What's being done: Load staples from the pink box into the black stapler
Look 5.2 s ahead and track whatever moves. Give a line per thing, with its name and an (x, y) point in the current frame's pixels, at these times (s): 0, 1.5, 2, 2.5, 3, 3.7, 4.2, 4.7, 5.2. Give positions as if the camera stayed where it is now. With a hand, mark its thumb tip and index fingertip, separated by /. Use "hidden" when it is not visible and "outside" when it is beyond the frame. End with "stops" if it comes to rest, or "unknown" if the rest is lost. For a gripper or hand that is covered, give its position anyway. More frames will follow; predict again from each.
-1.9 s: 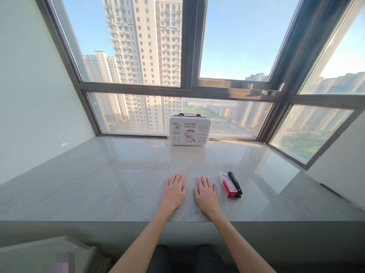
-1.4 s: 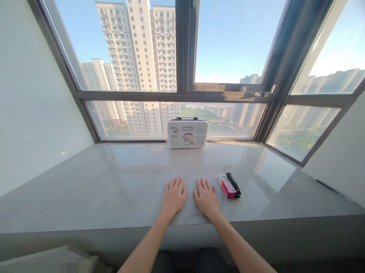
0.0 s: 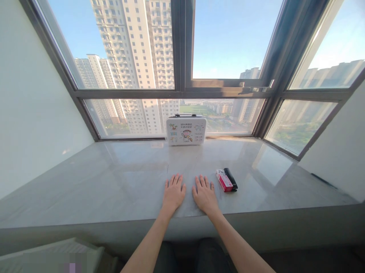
black stapler: (230, 179) (228, 178) (194, 182) (199, 186) (198, 187) (195, 184) (198, 185) (202, 185) (202, 185)
pink staple box: (224, 185) (224, 185) (224, 185) (224, 185) (224, 185) (191, 198) (189, 197) stops
pink staple box: (225, 183) (225, 183) (195, 181) (166, 180) stops
pink staple box: (226, 180) (226, 180) (179, 184) (165, 177) (151, 191) stops
small white printed box: (220, 174) (220, 174) (179, 175) stops
left hand: (185, 185)/(184, 176) (185, 190)/(184, 180) (185, 185)/(176, 176) (168, 178)/(165, 175) (171, 187)/(170, 181) (194, 203)/(195, 188) (185, 202)/(189, 191) (186, 205)/(184, 196) (185, 203)/(186, 193)

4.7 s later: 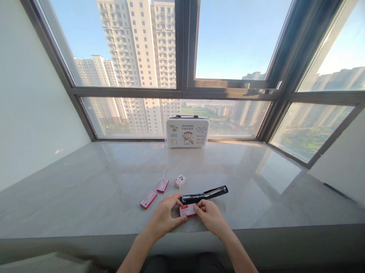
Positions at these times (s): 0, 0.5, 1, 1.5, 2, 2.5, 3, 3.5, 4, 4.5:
black stapler: (204, 196) (204, 196) (204, 196) (204, 196) (204, 195) (192, 193) (192, 195) (192, 195) (205, 201) (172, 196)
pink staple box: (188, 210) (187, 209) (183, 209) (193, 209) (196, 209) (196, 209) (160, 208) (161, 203) hidden hidden
pink staple box: (163, 185) (163, 185) (163, 185) (163, 185) (163, 185) (163, 185) (163, 185) (163, 185) (173, 178) (161, 185)
small white printed box: (180, 180) (180, 180) (180, 180) (180, 180) (180, 180) (180, 180) (180, 180) (180, 180) (181, 180) (166, 187)
left hand: (185, 218)/(183, 208) (184, 216)/(185, 204) (182, 216)/(183, 205) (180, 206)/(177, 216) (192, 207)/(193, 202) (195, 207)/(192, 207) (166, 207)/(161, 208) (163, 200)/(161, 190) (178, 190)/(179, 178) (165, 198)/(167, 188)
right hand: (194, 205)/(197, 212) (191, 198)/(191, 200) (187, 206)/(186, 207) (205, 202)/(209, 214) (222, 194)/(221, 192) (189, 197)/(193, 192) (192, 198)/(196, 193) (192, 198)/(195, 193) (203, 197)/(205, 204) (171, 194)/(170, 196)

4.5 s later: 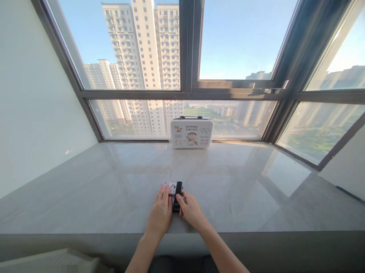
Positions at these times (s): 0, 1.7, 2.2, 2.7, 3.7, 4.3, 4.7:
black stapler: (178, 196) (162, 195) stops
pink staple box: (166, 186) (151, 185) stops
small white printed box: (172, 188) (157, 187) stops
left hand: (171, 198)/(172, 188) (154, 196)/(155, 186) (149, 196)/(149, 185) (157, 204)/(161, 194) (198, 205)/(195, 191) stops

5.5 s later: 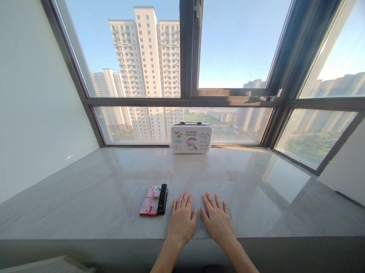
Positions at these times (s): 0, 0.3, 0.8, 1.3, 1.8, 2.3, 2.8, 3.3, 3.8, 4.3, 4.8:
black stapler: (163, 199) (163, 199) (163, 199) (163, 199) (163, 199) (162, 199) (199, 197) (206, 196) stops
pink staple box: (153, 207) (153, 207) (153, 207) (153, 207) (153, 207) (153, 207) (153, 207) (153, 207) (172, 219) (202, 214) (191, 214)
left hand: (197, 209)/(194, 196) (197, 209)/(194, 196) (196, 209)/(194, 196) (196, 210)/(194, 196) (197, 211)/(194, 197) (187, 255)/(194, 237) (201, 223)/(199, 206) (192, 213)/(190, 198) (170, 224)/(173, 216) (191, 219)/(192, 208) (192, 219)/(192, 207)

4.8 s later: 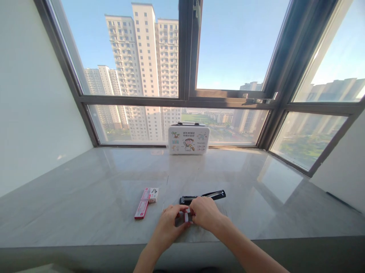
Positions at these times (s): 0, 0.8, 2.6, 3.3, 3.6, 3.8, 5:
black stapler: (201, 197) (201, 197) (193, 199) (212, 203) (217, 207) (211, 211) (199, 208)
pink staple box: (188, 217) (198, 217) (197, 217) (197, 217) (194, 217) stops
pink staple box: (141, 209) (141, 209) (141, 209) (141, 209) (141, 209) (141, 209) (170, 218)
left hand: (189, 223)/(189, 210) (190, 214)/(191, 213) (184, 206)/(184, 202) (184, 213)/(197, 202) (190, 225)/(203, 212) (186, 227)/(192, 207) (170, 228)/(170, 210)
right hand: (194, 215)/(193, 216) (204, 223)/(204, 215) unknown

